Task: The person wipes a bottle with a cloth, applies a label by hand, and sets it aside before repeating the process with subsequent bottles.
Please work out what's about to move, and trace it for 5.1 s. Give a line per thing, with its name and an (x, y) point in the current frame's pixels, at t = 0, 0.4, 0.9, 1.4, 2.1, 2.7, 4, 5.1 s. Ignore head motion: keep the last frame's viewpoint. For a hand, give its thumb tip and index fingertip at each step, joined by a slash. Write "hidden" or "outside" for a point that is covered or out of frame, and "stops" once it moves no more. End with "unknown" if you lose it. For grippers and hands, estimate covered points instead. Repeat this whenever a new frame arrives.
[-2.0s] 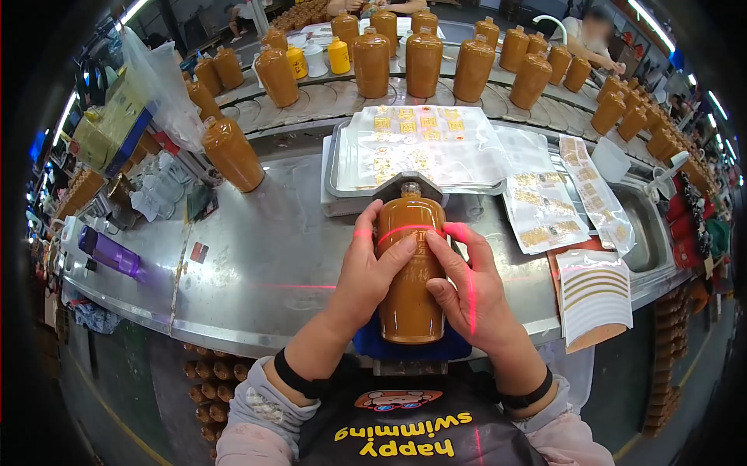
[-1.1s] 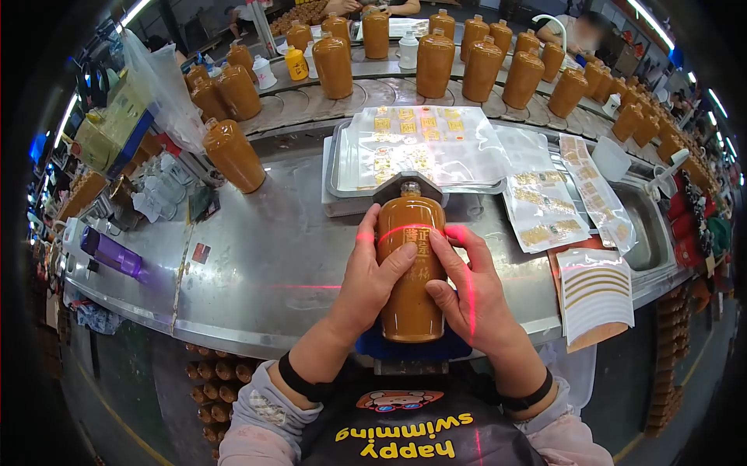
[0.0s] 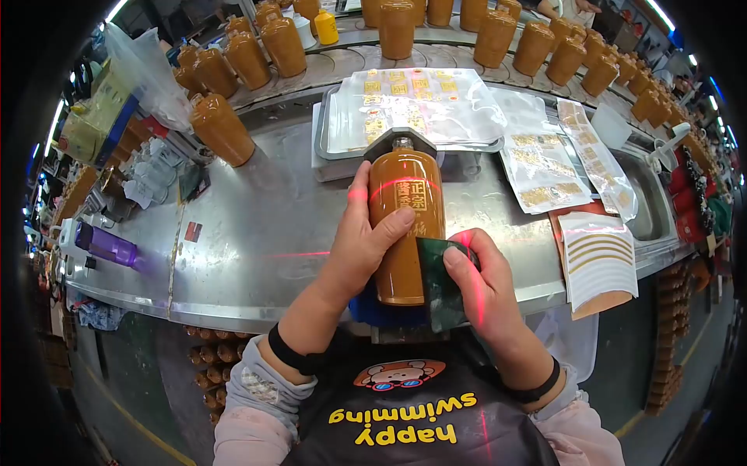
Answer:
dark green scraper card: (442, 280) (440, 280) (441, 280) (442, 281) (458, 258) (472, 237) (440, 281) (415, 131)
left hand: (408, 209)/(371, 169) (409, 208)/(374, 168) (408, 208)/(369, 169) (409, 213)/(368, 170) (405, 206)/(370, 168) (405, 211)/(368, 168) (409, 214)/(372, 170) (419, 309)/(356, 233)
right hand: (448, 251)/(445, 250) (447, 253)/(446, 250) (446, 253)/(447, 249) (448, 256)/(448, 252) (450, 242)/(423, 193) (474, 240)/(471, 194) (448, 257)/(445, 243) (413, 137)/(429, 125)

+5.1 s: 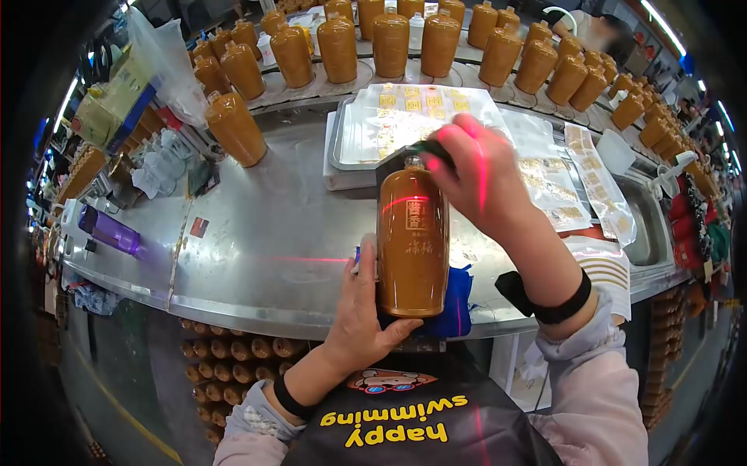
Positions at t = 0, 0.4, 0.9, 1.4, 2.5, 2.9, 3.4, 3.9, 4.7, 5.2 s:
brown ceramic bottle: (412, 241) (417, 239) (413, 240) (412, 243) (190, 405) (154, 349) (196, 302) hidden hidden hidden
brown ceramic bottle: (236, 129) (236, 129) (236, 129) (236, 129) (236, 129) (236, 129) (236, 129) (236, 129) (240, 127) (222, 143)
dark green scraper card: (430, 153) (489, 249) (397, 252) (406, 172) (439, 248) hidden hidden hidden hidden hidden
small grey wiping cloth: hidden (423, 261) hidden hidden hidden hidden hidden hidden (199, 340) (140, 257)
left hand: (419, 322)/(365, 245) (423, 333)/(433, 261) (362, 179)/(379, 175) (407, 146)/(427, 157) (109, 396)/(113, 369) (135, 343)/(132, 344) (184, 293)/(184, 298) (205, 294)/(204, 296) (206, 344)/(207, 337) (183, 278)/(147, 245)
right hand: (426, 159)/(442, 148) (481, 254)/(486, 238) (421, 268)/(428, 259) (405, 181)/(414, 165) (449, 232)/(428, 201) (274, 327)/(239, 309) (261, 328)/(238, 303) (252, 333)/(251, 301) (217, 98)/(218, 92) (186, 128)/(192, 119)

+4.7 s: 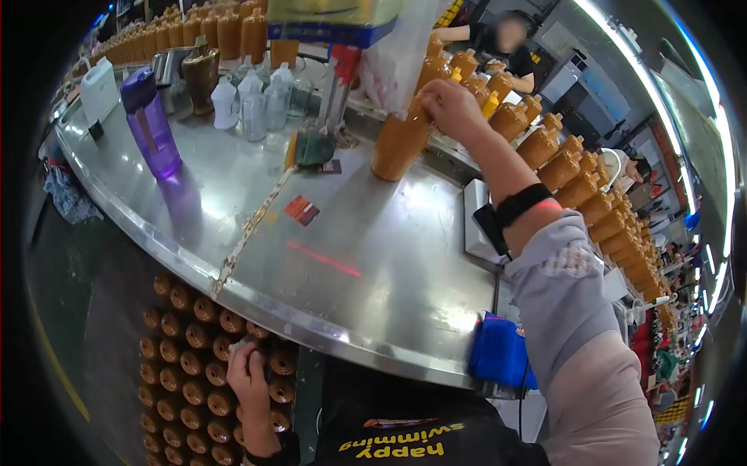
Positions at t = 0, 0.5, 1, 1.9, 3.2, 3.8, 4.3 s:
brown ceramic bottle: (404, 137) (470, 171) (518, 345) (516, 322) stops
small grey wiping cloth: (242, 346) (368, 243) hidden hidden (535, 312) hidden hidden
gold character decal with red seal: hidden hidden (597, 257) (569, 245) (575, 265) (587, 318) (584, 312)
left hand: (252, 355)/(253, 346) (417, 303)/(397, 236) (571, 323)/(549, 305) (558, 286)/(545, 279) (537, 375)/(548, 312) (557, 327)/(540, 278) (564, 322)/(541, 280)
right hand: (426, 100)/(424, 93) (510, 152)/(518, 150) (577, 312)/(561, 302) (575, 263)/(563, 257) (576, 259)/(578, 257) (571, 298)/(574, 294) (568, 290)/(571, 285)

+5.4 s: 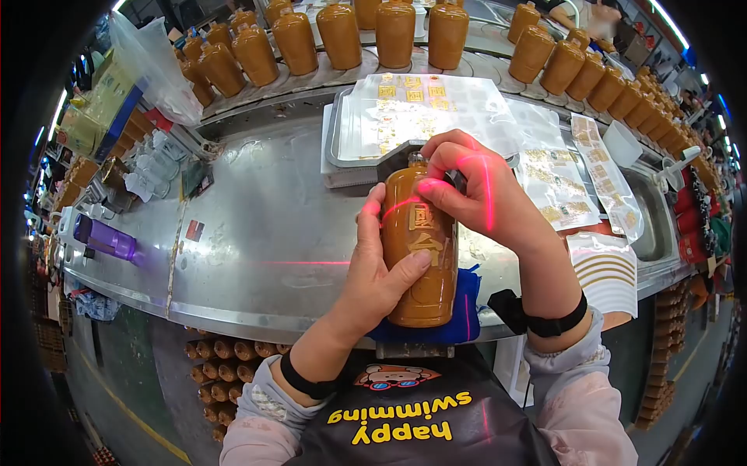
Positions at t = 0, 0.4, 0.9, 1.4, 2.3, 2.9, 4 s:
left hand: (429, 253)/(389, 188) (414, 244)/(387, 189) (415, 243)/(388, 190) (416, 244)/(388, 189) (399, 234)/(385, 191) (416, 245)/(384, 192) (416, 194)/(396, 162)
right hand: (426, 189)/(440, 181) (424, 187)/(441, 182) (424, 187)/(440, 182) (446, 240)/(459, 187) (437, 245)/(454, 189) (436, 251)/(454, 189) unknown

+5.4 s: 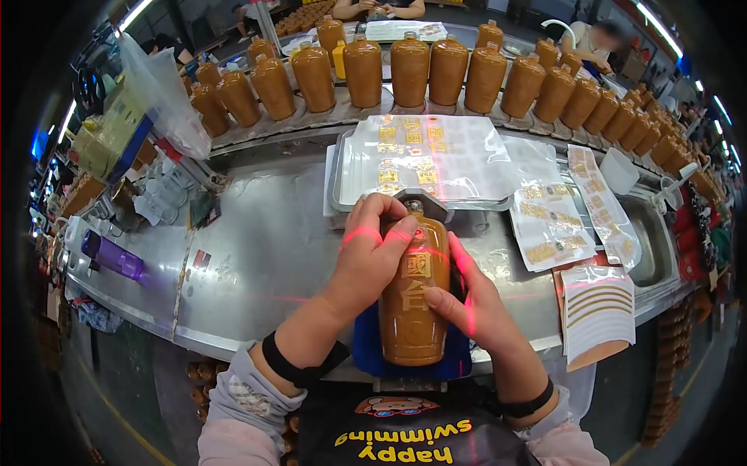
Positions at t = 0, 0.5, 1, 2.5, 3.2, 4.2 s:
dark green scraper card: hidden hidden hidden (436, 204) (443, 259) (455, 299)
small grey wiping cloth: hidden (418, 225) (404, 209) (392, 211) (378, 265) (416, 274)
left hand: (410, 224)/(400, 219) (416, 259)/(420, 218) (409, 222)/(404, 198) (387, 231)/(382, 190) (410, 310)/(395, 248) (438, 336)/(432, 269)

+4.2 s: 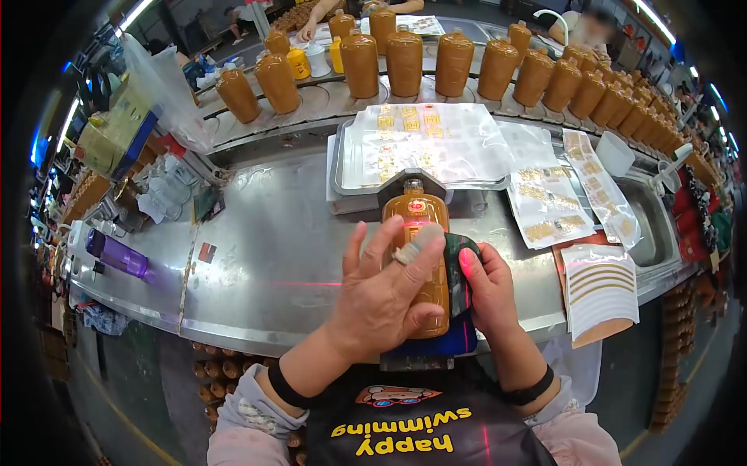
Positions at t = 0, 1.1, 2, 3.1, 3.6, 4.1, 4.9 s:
small grey wiping cloth: (419, 243) (423, 215) (431, 255) (402, 270) (390, 280) (380, 288) (379, 288)
gold character decal with red seal: (418, 233) (424, 250) (423, 240) (422, 251) (420, 250) (405, 256) (405, 257)
left hand: (443, 304)/(434, 239) (426, 263)/(438, 216) (432, 315)/(449, 264) (434, 341)/(400, 265) (433, 340)/(397, 280) (425, 345)/(392, 286) (426, 338)/(395, 284)
right hand: (464, 252)/(455, 252) (462, 254)/(451, 255) (463, 251)/(452, 252) (460, 261)/(453, 260) (583, 221)/(569, 201) (553, 171)/(560, 160) (547, 151)/(555, 150)

